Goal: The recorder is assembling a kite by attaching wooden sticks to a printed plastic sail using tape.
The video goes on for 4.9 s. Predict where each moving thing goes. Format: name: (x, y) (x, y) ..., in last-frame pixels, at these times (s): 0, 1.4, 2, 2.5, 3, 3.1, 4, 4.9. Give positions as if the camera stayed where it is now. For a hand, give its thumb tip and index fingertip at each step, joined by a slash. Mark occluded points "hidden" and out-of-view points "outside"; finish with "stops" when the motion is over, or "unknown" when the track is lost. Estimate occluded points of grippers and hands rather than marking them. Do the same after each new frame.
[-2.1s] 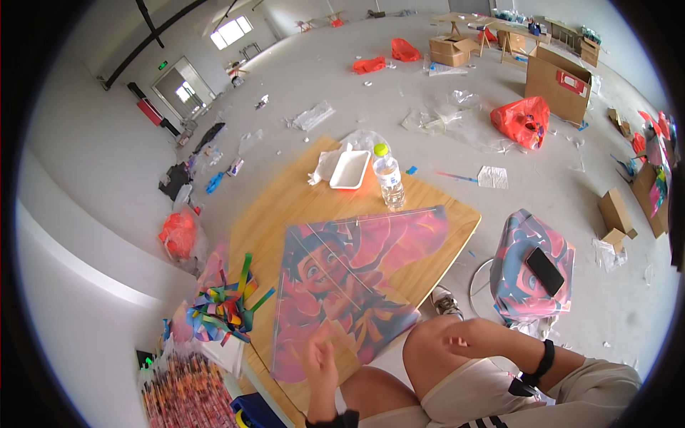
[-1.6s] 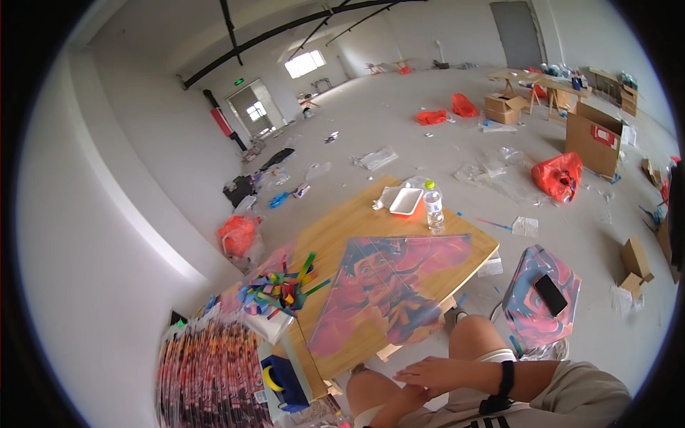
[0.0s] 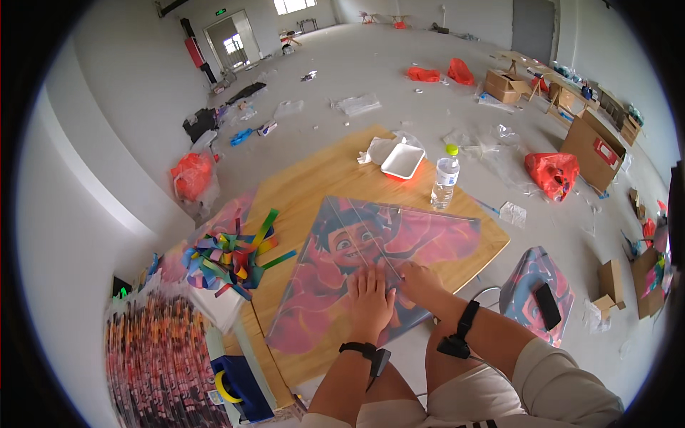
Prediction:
thin pale kite stick: (382, 254) (383, 238) (389, 227) (396, 233) (375, 272) (379, 293) outside outside
left hand: (392, 290)/(380, 268) (392, 262)/(380, 242) (391, 260)/(382, 242) (386, 248)/(377, 234) (377, 302)/(390, 295) (374, 326)/(384, 317) (373, 421)/(375, 419) outside
right hand: (402, 282)/(404, 276) (407, 253)/(412, 251) (418, 223)/(418, 223) (432, 239)/(428, 239) (448, 336)/(445, 330) (454, 354)/(452, 346) (475, 403)/(480, 404) outside

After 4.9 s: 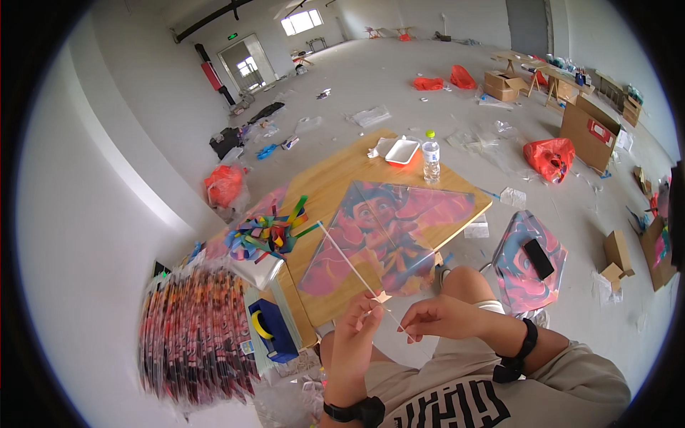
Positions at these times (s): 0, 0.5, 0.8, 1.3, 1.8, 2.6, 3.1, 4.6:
thin pale kite stick: (364, 281) (375, 282) (378, 279) (363, 284) (365, 288) (366, 283) (366, 283) (356, 304)
left hand: (378, 309)/(381, 311) (387, 314)/(389, 313) (390, 316)/(391, 314) (384, 312)/(380, 311) (391, 314)/(390, 312) (393, 313)/(389, 311) (395, 313)/(391, 312) (374, 308)/(373, 309)
right hand: (410, 332)/(400, 331) (409, 339)/(398, 340) (412, 339)/(407, 341) (411, 325)/(417, 325) (411, 321)/(410, 316) (411, 316)/(419, 311) (410, 318)/(418, 313) (428, 315)/(429, 316)

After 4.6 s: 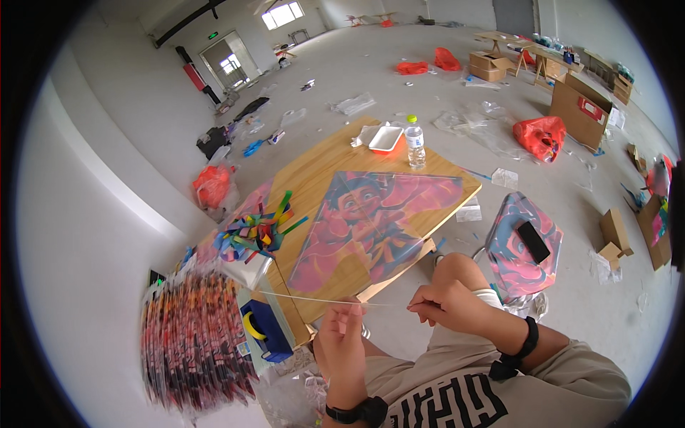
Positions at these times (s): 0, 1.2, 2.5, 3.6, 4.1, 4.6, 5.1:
thin pale kite stick: (338, 303) (298, 317) (311, 297) (384, 254) (348, 263) (328, 287) (331, 288)
left hand: (357, 306)/(357, 307) (354, 325)/(345, 310) (353, 319)/(350, 316) (352, 332)/(361, 298) (342, 346)/(345, 311) (355, 331)/(352, 322) (360, 323)/(357, 321)
right hand: (415, 311)/(416, 312) (396, 331)/(394, 332) (405, 326)/(401, 343) (408, 352)/(413, 343) (415, 359)/(410, 352) (411, 358)/(405, 354) (409, 350)/(401, 351)

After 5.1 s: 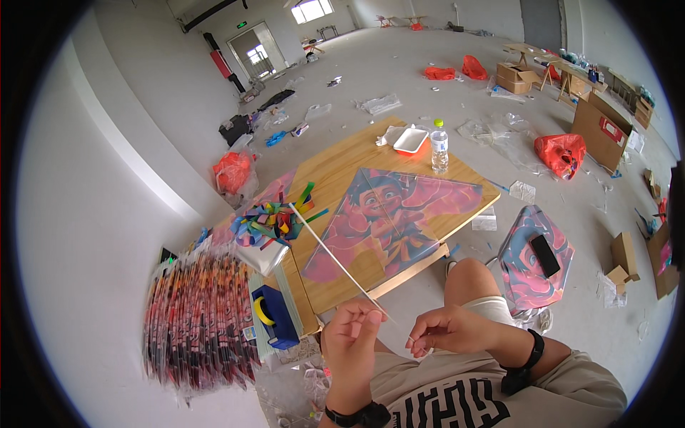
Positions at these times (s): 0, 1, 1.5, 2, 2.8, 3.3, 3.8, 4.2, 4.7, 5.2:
thin pale kite stick: (351, 277) (338, 275) (346, 269) (414, 269) (442, 293) (487, 261) (482, 286) (443, 294) stops
left hand: (377, 312)/(373, 311) (364, 310)/(358, 309) (368, 308)/(363, 306) (407, 310)/(403, 308) (432, 320)/(432, 319) (424, 377)/(425, 374) (291, 379)/(293, 374) (296, 391)/(301, 396) (314, 393)/(316, 396) (307, 397)/(308, 397)
right hand: (419, 345)/(411, 346) (411, 358)/(414, 355) (409, 356)/(403, 357) (424, 290)/(417, 297) (450, 253)/(445, 272) (531, 190)/(528, 197) (509, 216)/(504, 221) (450, 255)/(445, 264) (442, 262)/(437, 272) (444, 262)/(439, 273)

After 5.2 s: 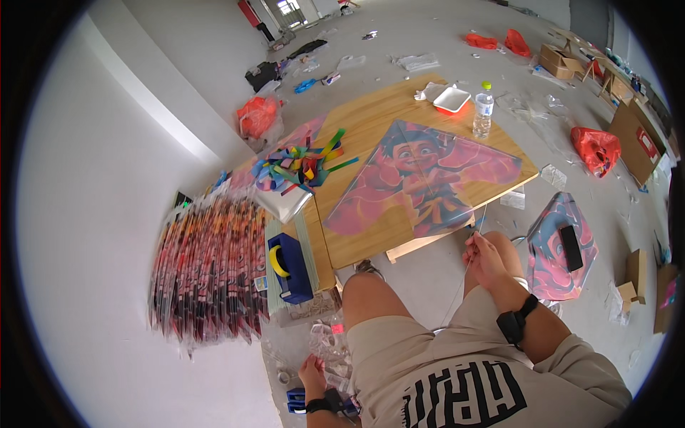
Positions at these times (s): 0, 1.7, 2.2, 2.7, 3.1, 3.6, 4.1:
left hand: (311, 355)/(313, 355) (290, 351)/(294, 354) (273, 291)/(273, 292) (273, 278)/(286, 283) (264, 326)/(282, 319) (302, 409)/(333, 411) (318, 414)/(346, 418)
right hand: (477, 232)/(470, 243) (474, 234)/(467, 245) (473, 233)/(466, 244) (477, 232)/(470, 243) (470, 238)/(464, 248) (358, 283)/(362, 286) (304, 303)/(297, 301)

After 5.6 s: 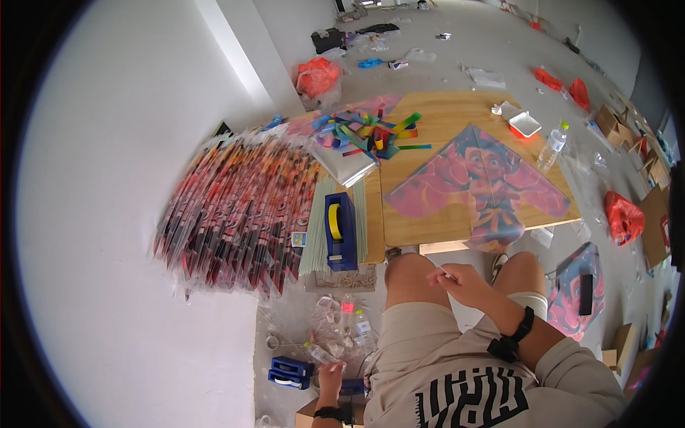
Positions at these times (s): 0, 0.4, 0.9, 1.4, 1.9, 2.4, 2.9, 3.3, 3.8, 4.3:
thin pale kite stick: (455, 281) (426, 258) (353, 238) (350, 222) (352, 220) (351, 219) (349, 217) (349, 214) (351, 215) (350, 225)
left hand: (341, 363)/(342, 363) (336, 380)/(339, 379) (328, 403)/(335, 395) (322, 395)/(333, 393) (316, 401)/(336, 399) (341, 394)/(358, 393) (337, 388)/(353, 384) (312, 394)/(330, 395) (318, 408)/(341, 406) (320, 404)/(345, 401)
right hand: (441, 278)/(432, 278) (429, 260)/(414, 256) (354, 229)/(331, 227) (352, 216)/(329, 212) (352, 216)/(328, 213) (346, 217)/(328, 212) (347, 213)/(330, 209) (349, 213)/(332, 211) (347, 216)/(330, 213) (350, 224)/(330, 221)

